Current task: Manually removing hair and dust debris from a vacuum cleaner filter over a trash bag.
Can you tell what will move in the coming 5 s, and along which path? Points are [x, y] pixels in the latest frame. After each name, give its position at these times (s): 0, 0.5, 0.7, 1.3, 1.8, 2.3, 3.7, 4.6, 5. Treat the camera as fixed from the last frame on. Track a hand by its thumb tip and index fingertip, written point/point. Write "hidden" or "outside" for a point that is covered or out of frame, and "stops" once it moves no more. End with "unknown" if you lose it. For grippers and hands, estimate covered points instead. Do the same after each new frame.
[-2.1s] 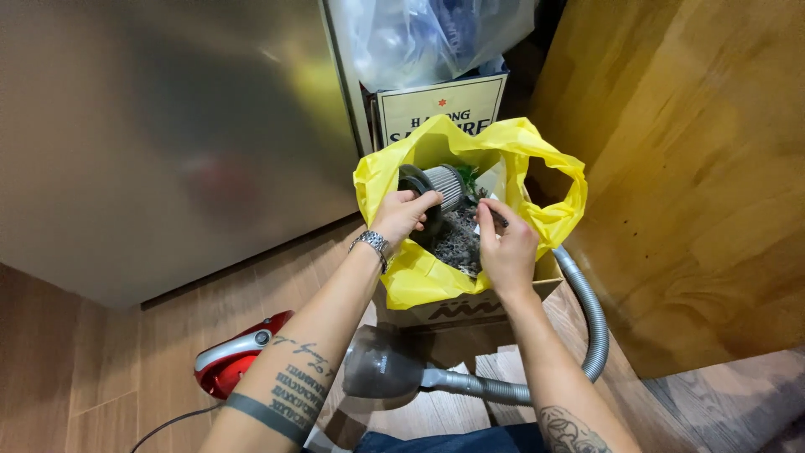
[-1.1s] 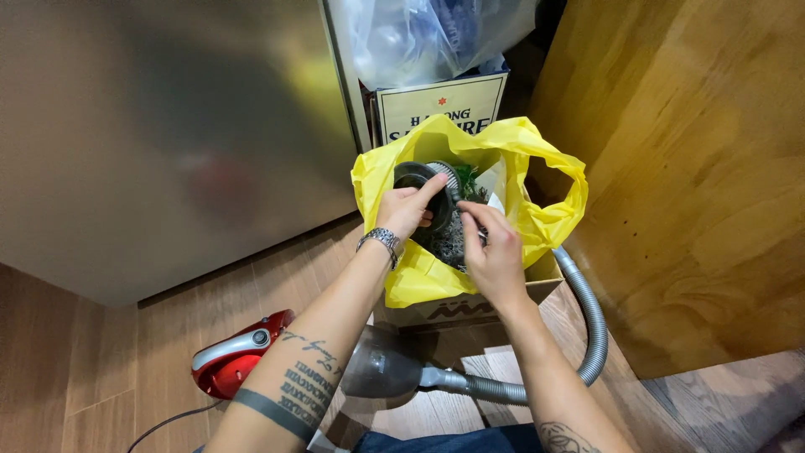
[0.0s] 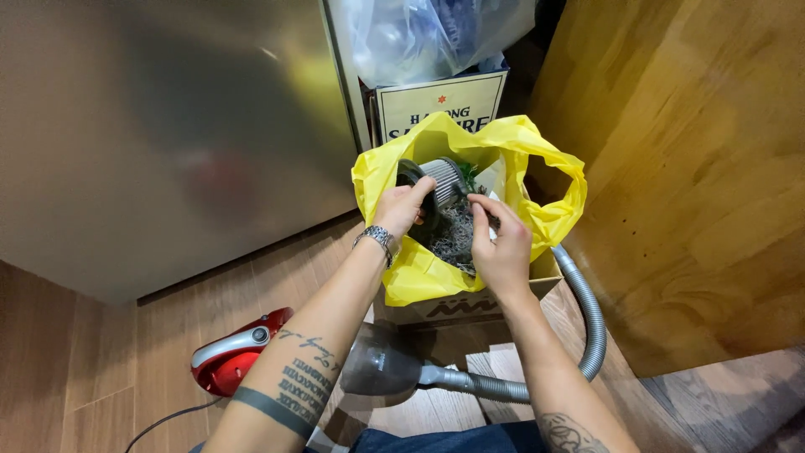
small black cleaning brush: [473, 201] [467, 214] [477, 203] [465, 216] [478, 204] [483, 205] [456, 211] [463, 206] [474, 206]
right hand: [477, 209]/[469, 195] [467, 216]/[456, 208] [483, 208]/[472, 195] [465, 217]/[453, 208] [486, 209]/[477, 197] [487, 209]/[479, 198] [463, 222]/[453, 208] [468, 226]/[460, 207] [479, 199]/[469, 197]

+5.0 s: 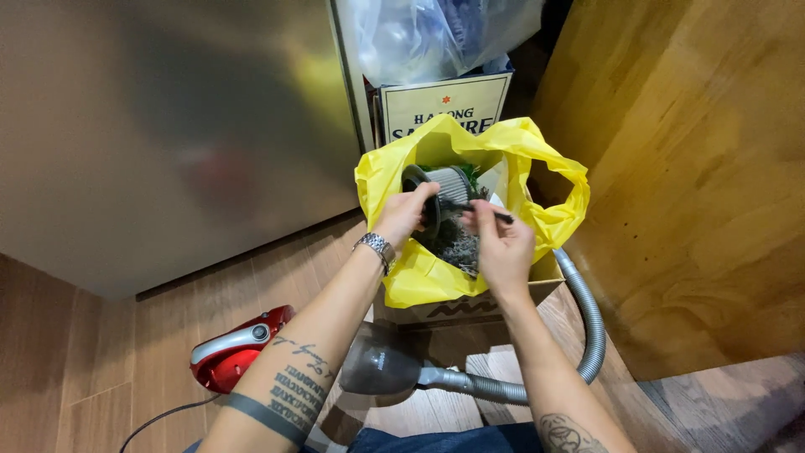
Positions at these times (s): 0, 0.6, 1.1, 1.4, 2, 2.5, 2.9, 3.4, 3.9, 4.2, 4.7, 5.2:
small black cleaning brush: [478, 210] [479, 205] [480, 202] [463, 218] [466, 213] [478, 208] [492, 214] [496, 209] [485, 208] [488, 218] [495, 214] [495, 205]
left hand: [442, 189]/[429, 201] [448, 191]/[433, 214] [450, 191]/[437, 210] [451, 190]/[439, 208] [454, 188]/[440, 212] [454, 196]/[442, 213] [448, 197]/[439, 213] [443, 196]/[436, 211] [448, 198]/[437, 212] [451, 198]/[438, 211] stops
right hand: [483, 204]/[473, 201] [480, 213]/[477, 202] [479, 212]/[477, 200] [462, 227]/[457, 213] [468, 225]/[462, 211] [480, 221]/[474, 207] [494, 214]/[485, 206] [499, 211]/[494, 203] [488, 215]/[484, 204] [489, 217]/[481, 211] [498, 211]/[490, 205] [497, 209]/[493, 200]

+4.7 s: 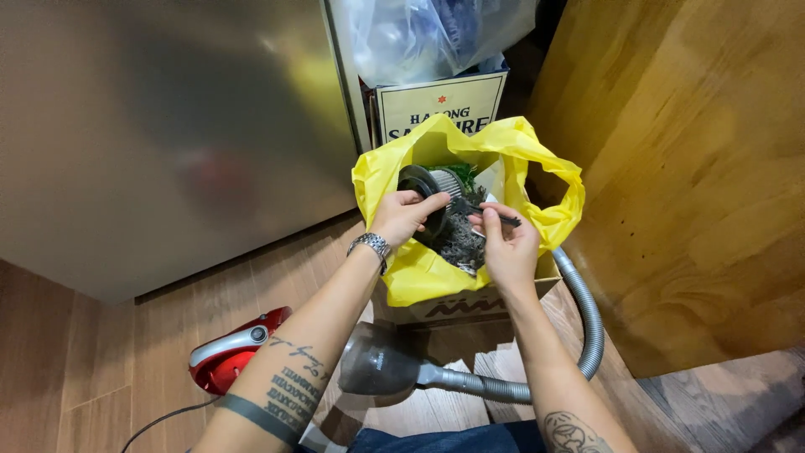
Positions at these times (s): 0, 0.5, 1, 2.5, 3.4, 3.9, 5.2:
small black cleaning brush: [488, 214] [488, 205] [495, 205] [478, 211] [474, 218] stops
left hand: [447, 202]/[434, 210] [450, 201]/[435, 211] [445, 192]/[430, 210] [440, 187]/[430, 203] [435, 185]/[425, 211] [434, 190]/[423, 212] [432, 191]/[418, 206]
right hand: [491, 212]/[483, 205] [489, 209]/[485, 200] [498, 207]/[492, 199] [475, 208]/[468, 201] [471, 215]/[463, 210] [475, 220]/[469, 211] [475, 221]/[470, 210]

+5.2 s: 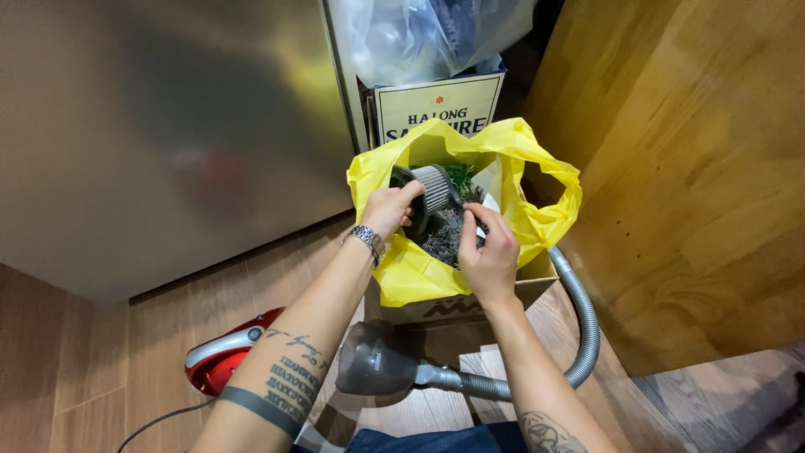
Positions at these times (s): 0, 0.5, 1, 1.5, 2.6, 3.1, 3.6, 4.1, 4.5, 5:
small black cleaning brush: [467, 210] [465, 219] [467, 215] [469, 205] [465, 206] [466, 202] [485, 204] [476, 204] [458, 210] [463, 205]
left hand: [428, 188]/[415, 203] [434, 192]/[421, 203] [433, 186]/[423, 204] [427, 186]/[417, 209] [430, 191]/[420, 209] [432, 193]/[424, 205] [427, 194]/[419, 206] [429, 176]/[422, 193] [427, 175]/[421, 195] [440, 183]/[432, 203]
right hand: [470, 216]/[465, 205] [465, 218]/[457, 212] [468, 213]/[461, 207] [473, 209]/[468, 200] [467, 210]/[462, 201] [468, 211]/[461, 199] [484, 203]/[478, 196] [475, 206]/[472, 196] [462, 220]/[456, 204] [474, 216]/[460, 204]

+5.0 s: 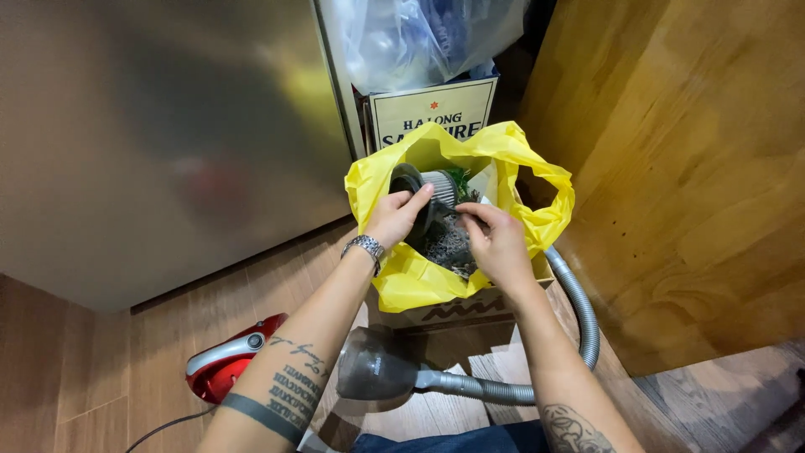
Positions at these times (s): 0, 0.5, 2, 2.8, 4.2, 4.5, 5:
small black cleaning brush: [458, 211] [465, 210] [476, 210] stops
left hand: [435, 190]/[427, 210] [437, 193]/[427, 215] [426, 185]/[429, 206] [423, 196]/[423, 206] [422, 184]/[423, 198] [418, 194]/[423, 212] [418, 198]/[420, 214]
right hand: [468, 222]/[455, 210] [474, 218]/[463, 208] [473, 209]/[467, 203] [473, 218]/[467, 199] [481, 207]/[473, 202] [481, 209]/[478, 201] [476, 212]/[470, 205]

